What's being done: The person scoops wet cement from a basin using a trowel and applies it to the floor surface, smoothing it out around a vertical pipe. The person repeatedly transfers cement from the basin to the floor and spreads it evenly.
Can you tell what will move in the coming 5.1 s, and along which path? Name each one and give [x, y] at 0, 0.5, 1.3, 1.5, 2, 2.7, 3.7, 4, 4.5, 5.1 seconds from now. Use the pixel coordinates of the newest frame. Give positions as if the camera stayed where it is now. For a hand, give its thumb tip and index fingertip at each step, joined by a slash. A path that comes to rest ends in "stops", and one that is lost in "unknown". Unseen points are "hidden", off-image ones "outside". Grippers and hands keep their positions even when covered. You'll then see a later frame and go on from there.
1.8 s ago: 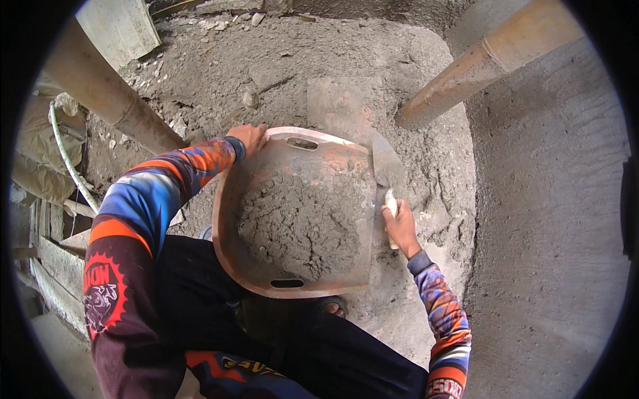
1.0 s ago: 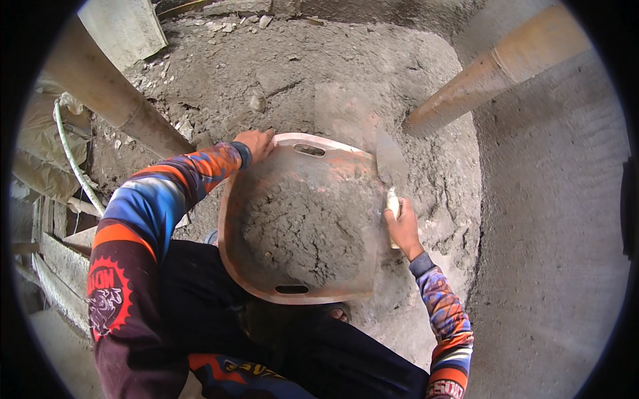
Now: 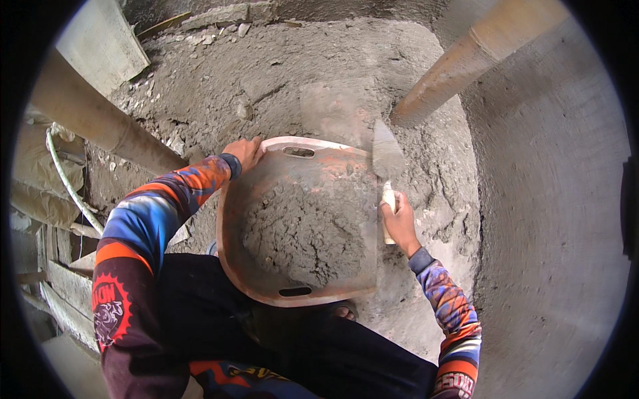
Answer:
metal trowel with white handle: [388, 164] [391, 195] [370, 206] [369, 197] [411, 204] [386, 165] [372, 185] [400, 175] [397, 159] [417, 171]
right hand: [383, 203]/[388, 196] [387, 233]/[394, 225] [384, 248]/[389, 226] [383, 247]/[389, 223] [412, 237]/[410, 234] [390, 185]/[389, 190] [388, 224]/[398, 210] [405, 203]/[407, 206] [407, 178]/[406, 188] [420, 191]/[429, 196]

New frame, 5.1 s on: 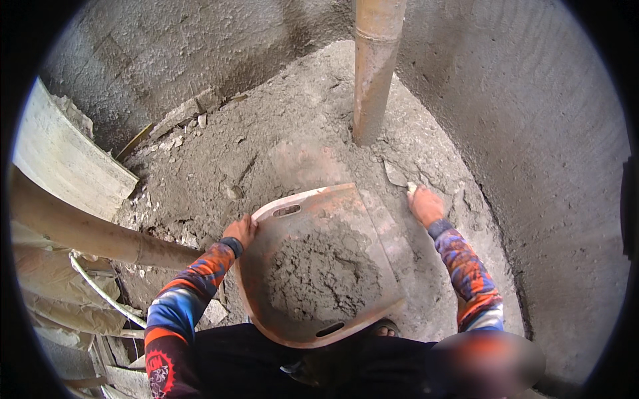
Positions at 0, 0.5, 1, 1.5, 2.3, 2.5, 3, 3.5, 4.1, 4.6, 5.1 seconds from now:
metal trowel with white handle: [397, 177] [390, 182] [341, 212] [352, 208] [356, 213] [366, 192] [384, 205] [394, 186] [403, 181] [410, 177] [336, 250]
right hand: [408, 194]/[420, 193] [412, 207]/[422, 197] [388, 235]/[391, 220] [390, 244]/[396, 231] [390, 250]/[392, 230] [390, 234]/[393, 222] [403, 228]/[406, 231] [411, 208]/[422, 208] [418, 203]/[432, 202] [426, 204]/[440, 200] [366, 266]/[370, 274]

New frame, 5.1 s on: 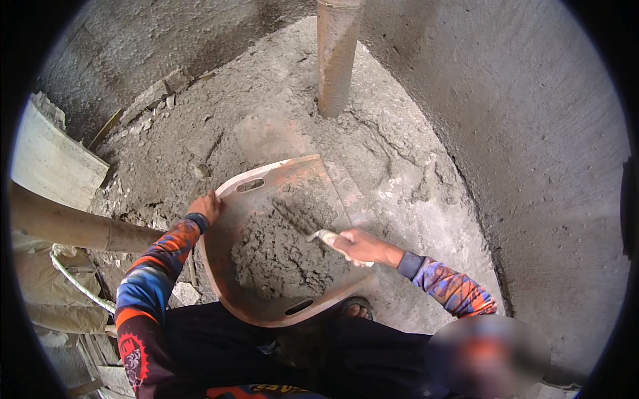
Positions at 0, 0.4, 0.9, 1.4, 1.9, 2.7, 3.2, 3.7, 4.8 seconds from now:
metal trowel with white handle: [301, 223] [347, 177] [365, 154] [342, 160] [337, 158] [352, 125] [345, 145] [360, 125] [355, 143]
right hand: [332, 240]/[337, 249] [373, 200]/[378, 199] [383, 176]/[395, 174] [373, 198]/[376, 194] [366, 179]/[373, 182] [382, 147]/[396, 141] [394, 167]/[396, 154] [389, 144]/[392, 142] [371, 178]/[376, 177]

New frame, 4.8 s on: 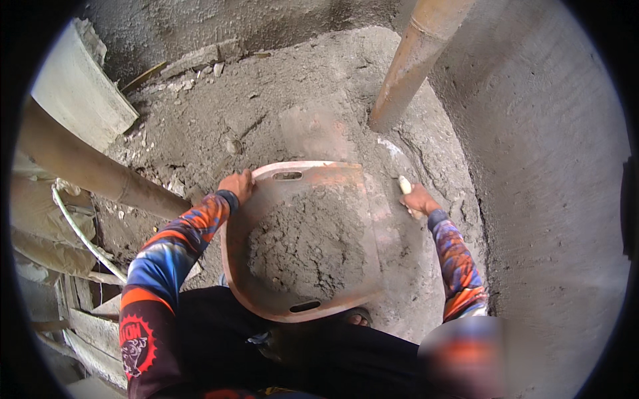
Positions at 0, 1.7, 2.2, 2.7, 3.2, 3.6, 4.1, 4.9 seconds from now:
metal trowel with white handle: [395, 163] [383, 183] [379, 175] [383, 175] [399, 167] [389, 168] [364, 196] [394, 188]
right hand: [402, 199]/[406, 200] [403, 204]/[406, 212] [390, 201]/[397, 206] [393, 199]/[401, 206] [410, 189]/[422, 190] [410, 200]/[425, 197] [396, 222]/[392, 237] [406, 213]/[418, 215]

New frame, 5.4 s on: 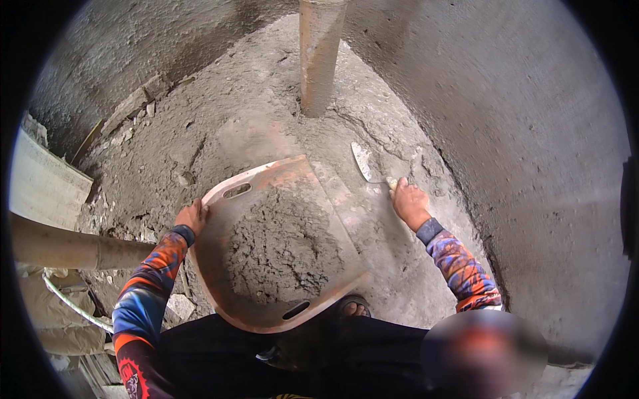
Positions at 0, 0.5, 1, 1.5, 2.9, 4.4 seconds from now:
metal trowel with white handle: [368, 167] [363, 167] [355, 164] [341, 178] [353, 154] [338, 197]
left hand: [206, 207]/[199, 206] [205, 207]/[198, 205] [207, 207]/[200, 204] [204, 208]/[197, 206] [204, 208]/[197, 207] [212, 176]/[212, 184]
right hand: [391, 191]/[404, 186] [404, 188]/[407, 175] [385, 196]/[387, 182] [369, 192]/[382, 190] [372, 172]/[386, 169] [367, 213]/[373, 227]

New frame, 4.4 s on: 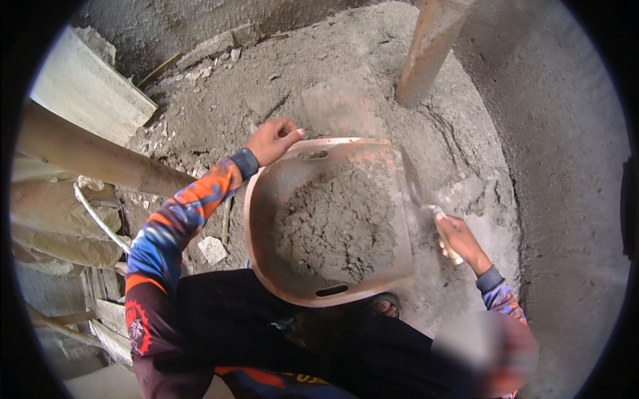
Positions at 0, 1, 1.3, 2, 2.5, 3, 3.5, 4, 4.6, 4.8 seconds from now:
metal trowel with white handle: [416, 192] [440, 230] [484, 224] [504, 216] [508, 207] [414, 224] [480, 232] [504, 202] [454, 206] [493, 230]
right hand: [439, 217]/[438, 233] [456, 257]/[465, 260] [489, 257]/[499, 263] [509, 244]/[518, 251] [508, 243]/[518, 248] [431, 261]/[432, 261] [485, 264]/[493, 266] [504, 226]/[513, 232] [465, 248]/[475, 239] [486, 271]/[492, 263]

